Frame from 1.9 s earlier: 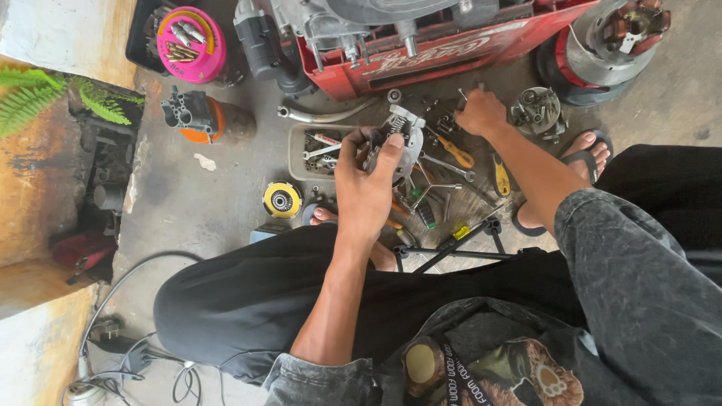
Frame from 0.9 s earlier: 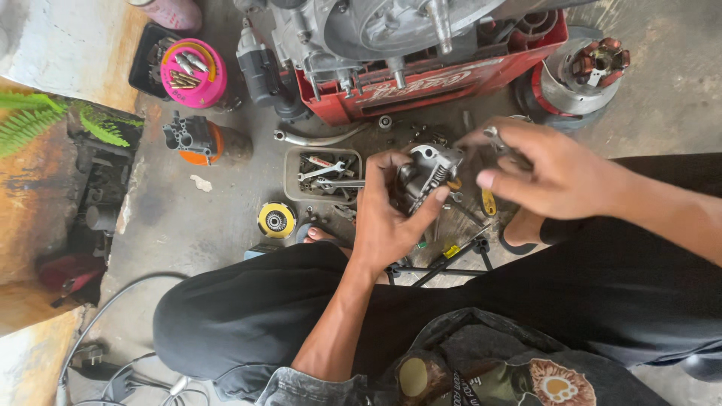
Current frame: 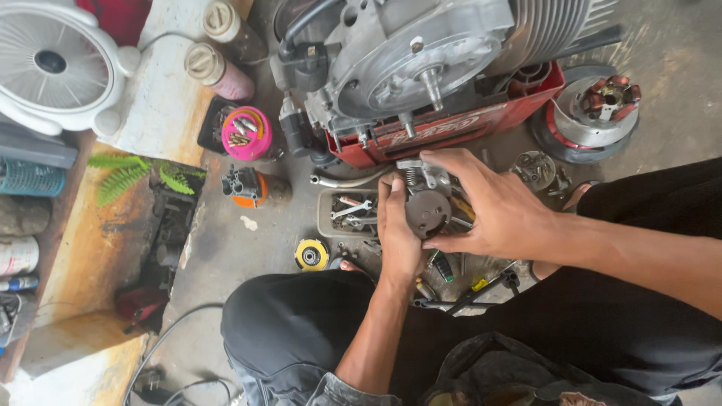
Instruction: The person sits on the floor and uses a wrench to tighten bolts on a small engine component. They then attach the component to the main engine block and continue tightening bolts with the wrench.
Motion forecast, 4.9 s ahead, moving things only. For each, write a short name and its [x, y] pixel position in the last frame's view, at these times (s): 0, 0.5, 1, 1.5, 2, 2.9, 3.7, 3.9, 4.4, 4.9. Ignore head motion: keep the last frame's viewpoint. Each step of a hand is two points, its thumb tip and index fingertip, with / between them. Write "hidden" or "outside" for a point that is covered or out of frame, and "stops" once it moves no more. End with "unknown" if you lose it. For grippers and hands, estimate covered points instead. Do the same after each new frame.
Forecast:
metal gear selector assembly with spring: [426, 201] [428, 180] [436, 179] [432, 179] [426, 179] [427, 173] [427, 178] [425, 173] [424, 184] [425, 180]
left hand: [397, 183]/[408, 183] [398, 160]/[414, 161] [394, 157]/[439, 152] [395, 158]/[417, 161] [394, 156]/[411, 169] [394, 146]/[404, 162] [394, 157]/[405, 171] [390, 144]/[399, 159] [386, 156]/[405, 165] [384, 153]/[399, 178]
right hand: [432, 248]/[426, 153] [429, 227]/[452, 163] [426, 223]/[462, 168] [433, 225]/[459, 171] [425, 216]/[449, 173] [429, 216]/[452, 167] [427, 220]/[451, 166] [429, 220]/[451, 169] [426, 226]/[438, 170] [429, 222]/[439, 167]

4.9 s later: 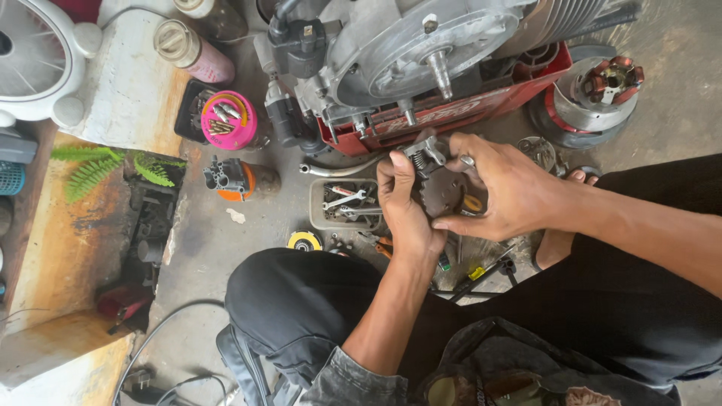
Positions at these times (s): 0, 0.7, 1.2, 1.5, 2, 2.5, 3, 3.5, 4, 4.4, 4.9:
metal gear selector assembly with spring: [437, 175] [437, 172] [436, 174] [433, 173] [440, 154] [445, 153] [451, 158] [461, 163] [459, 164] [463, 164] [468, 171]
small silver combination wrench: [469, 162] [474, 157] [485, 146] [479, 153] [491, 134] [493, 141] [505, 141] [512, 148] [508, 148] [512, 147] [522, 162]
left hand: [392, 146]/[407, 172] [396, 146]/[409, 172] [387, 138]/[413, 140] [392, 138]/[419, 142] [379, 156]/[412, 161] [399, 161]/[418, 167] [441, 181]/[425, 171] [456, 190]/[430, 165] [454, 188]/[432, 162] [438, 187]/[432, 161] [482, 230]/[454, 175]
right hand: [440, 220]/[451, 160] [443, 215]/[453, 158] [445, 226]/[467, 158] [438, 221]/[456, 160] [447, 204]/[466, 138] [452, 200]/[476, 137] [477, 206]/[475, 142] [483, 211]/[486, 143] [482, 211]/[484, 146] [490, 210]/[485, 141] [489, 223]/[498, 143]

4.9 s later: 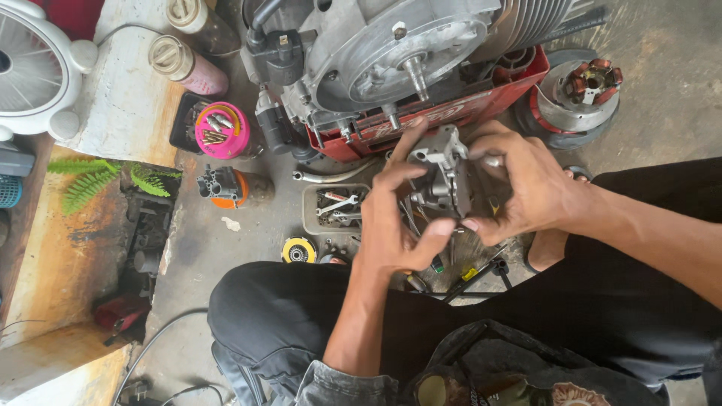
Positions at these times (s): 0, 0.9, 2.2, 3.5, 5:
metal gear selector assembly with spring: [441, 170] [457, 165] [455, 160] [455, 165] [446, 157]
small silver combination wrench: [494, 161] [497, 149] [496, 140] [496, 147] hidden
left hand: [450, 224]/[424, 174] [439, 205]/[422, 175] [446, 187]/[432, 172] [446, 193]/[437, 179] [309, 192]/[325, 184]
right hand: [467, 221]/[471, 144] [466, 214]/[471, 137] [474, 203]/[478, 136] [476, 203]/[473, 140] [439, 165]/[448, 170]

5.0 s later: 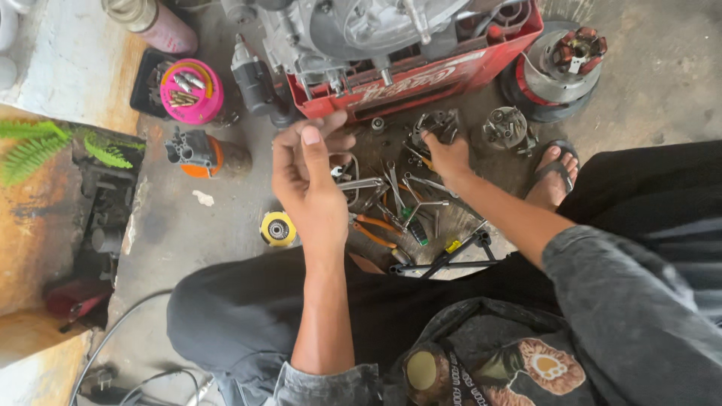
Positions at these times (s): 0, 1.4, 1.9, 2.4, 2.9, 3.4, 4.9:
metal gear selector assembly with spring: [435, 125] [445, 113] stops
small silver combination wrench: hidden hidden hidden [424, 117] [446, 134] [443, 136] [382, 143]
left hand: [306, 133]/[323, 127] [327, 121]/[338, 118] [326, 125]/[340, 120] [401, 149]/[391, 132] [436, 167]/[434, 172] [429, 164]/[432, 166] [373, 147]/[383, 142]
right hand: [428, 134]/[436, 140] [431, 117]/[438, 129] [425, 135]/[427, 140] [429, 132]/[409, 135] [444, 119]/[439, 116] [462, 91]/[450, 119] [446, 169]/[448, 163]

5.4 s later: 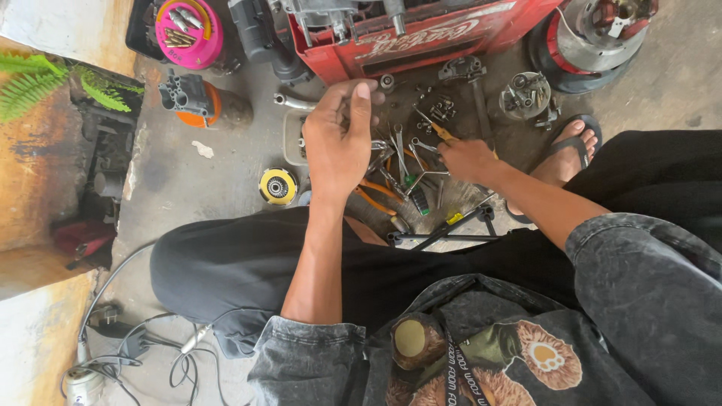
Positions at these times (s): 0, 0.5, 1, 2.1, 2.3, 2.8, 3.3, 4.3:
small steel wrench: hidden hidden hidden hidden hidden hidden [397, 134] [421, 107]
left hand: [357, 88]/[374, 85] [346, 85]/[365, 83] [282, 90]/[314, 84] [363, 85]/[343, 38] [363, 83]/[341, 39] [354, 87]/[338, 42] [346, 68]/[344, 49] [337, 65]/[342, 45]
right hand: [442, 158]/[443, 151] [445, 166]/[443, 157] [437, 140]/[441, 144] [439, 135]/[438, 135] [403, 139]/[403, 122] [391, 135]/[401, 115] [388, 143]/[400, 129] [414, 102]/[414, 99]

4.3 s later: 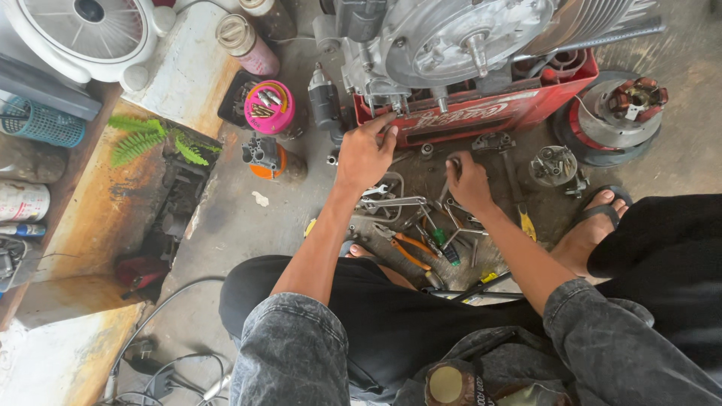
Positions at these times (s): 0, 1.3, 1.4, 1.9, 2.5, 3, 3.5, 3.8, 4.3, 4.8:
small silver combination wrench: hidden [375, 139] [371, 137] [378, 128] [382, 118] [383, 113] [385, 110] stops
small steel wrench: [456, 168] hidden hidden [406, 116] [401, 110] stops
left hand: [391, 130]/[396, 116] [382, 156]/[376, 148] [374, 155]/[371, 147] [373, 145]/[371, 141] [371, 131]/[376, 129] [370, 97]/[372, 134] [377, 93]/[377, 136] [379, 91]/[374, 140] [384, 89]/[377, 135] [378, 92]/[373, 135]
right hand: [450, 164]/[450, 161] [393, 176]/[397, 159] [406, 156]/[412, 145] [397, 119]/[415, 115] [397, 114]/[400, 116] [397, 114]/[404, 119] [399, 113]/[402, 119] [398, 115]/[395, 124] [399, 114]/[397, 133] [399, 115]/[399, 130]

